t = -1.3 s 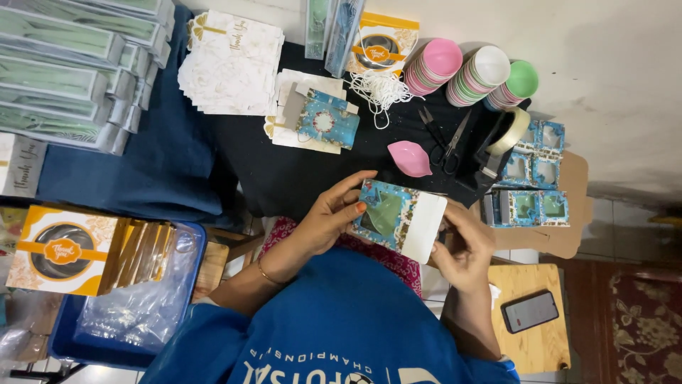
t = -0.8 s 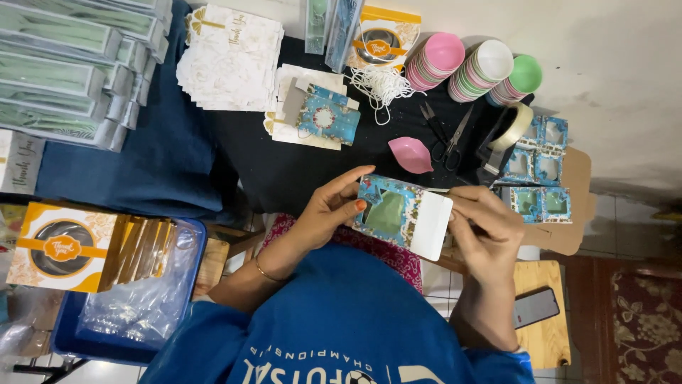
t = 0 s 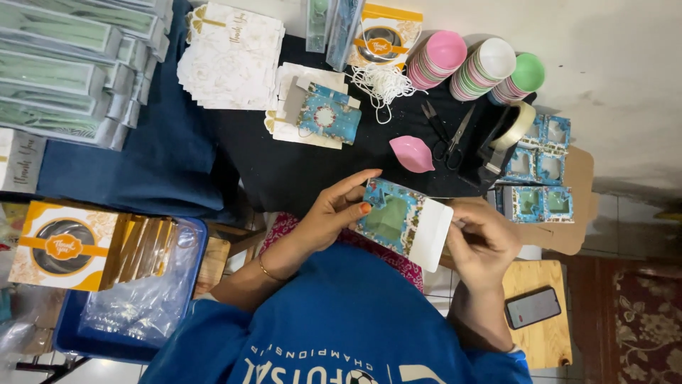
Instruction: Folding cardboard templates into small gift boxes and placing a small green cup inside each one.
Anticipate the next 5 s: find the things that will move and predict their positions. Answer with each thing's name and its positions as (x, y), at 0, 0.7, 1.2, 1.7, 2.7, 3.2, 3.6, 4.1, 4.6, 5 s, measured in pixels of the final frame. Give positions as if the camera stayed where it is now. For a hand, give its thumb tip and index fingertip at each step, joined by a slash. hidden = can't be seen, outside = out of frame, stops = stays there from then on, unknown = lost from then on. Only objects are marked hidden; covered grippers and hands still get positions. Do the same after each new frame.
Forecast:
blue patterned window gift box: (402, 222) (394, 211) (393, 209) (389, 217) (386, 222) (368, 240) (361, 231) (348, 202) (342, 184) (351, 182)
small green leaf-shaped cup: (391, 217) (383, 207) (382, 205) (376, 213) (374, 217) (357, 233) (352, 222) (402, 215) (383, 215) (383, 202)
left hand: (371, 208)/(375, 167) (365, 201)/(377, 169) (362, 206)/(370, 168) (358, 210)/(365, 167) (355, 213)/(367, 175) (342, 223)/(362, 194) (333, 201)/(362, 186) (312, 179)/(357, 182) (310, 153)/(362, 180) (311, 150)/(357, 185)
right hand: (443, 216)/(448, 215) (420, 230)/(443, 202) (410, 236)/(452, 195) (402, 239)/(433, 192) (402, 238)/(414, 213) (392, 257)/(399, 252) (390, 246)/(387, 246) (434, 207)/(418, 203) (407, 198)/(391, 197) (403, 208)/(387, 184)

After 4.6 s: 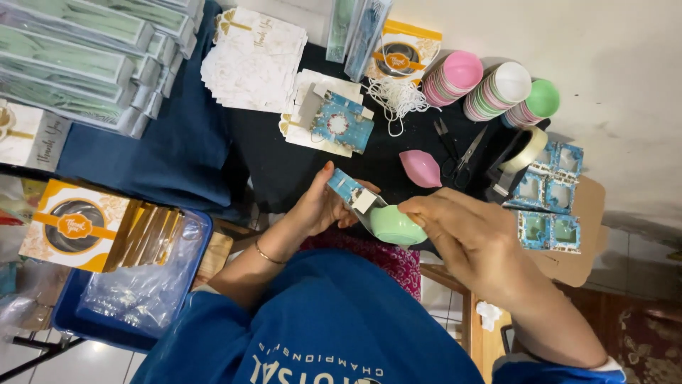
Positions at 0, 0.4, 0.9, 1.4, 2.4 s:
blue patterned window gift box: (354, 194) (362, 193) (363, 176) (365, 182) (375, 194)
small green leaf-shaped cup: (396, 225) (396, 213) (403, 186) (424, 190) (405, 195)
left hand: (326, 162)/(373, 191) (326, 158)/(367, 196) (336, 156)/(347, 134) (336, 166)/(345, 140) (344, 180)/(356, 159)
right hand: (421, 211)/(405, 208) (415, 220)/(401, 196) (427, 181)/(417, 155) (462, 185)/(457, 165) (426, 192)/(414, 182)

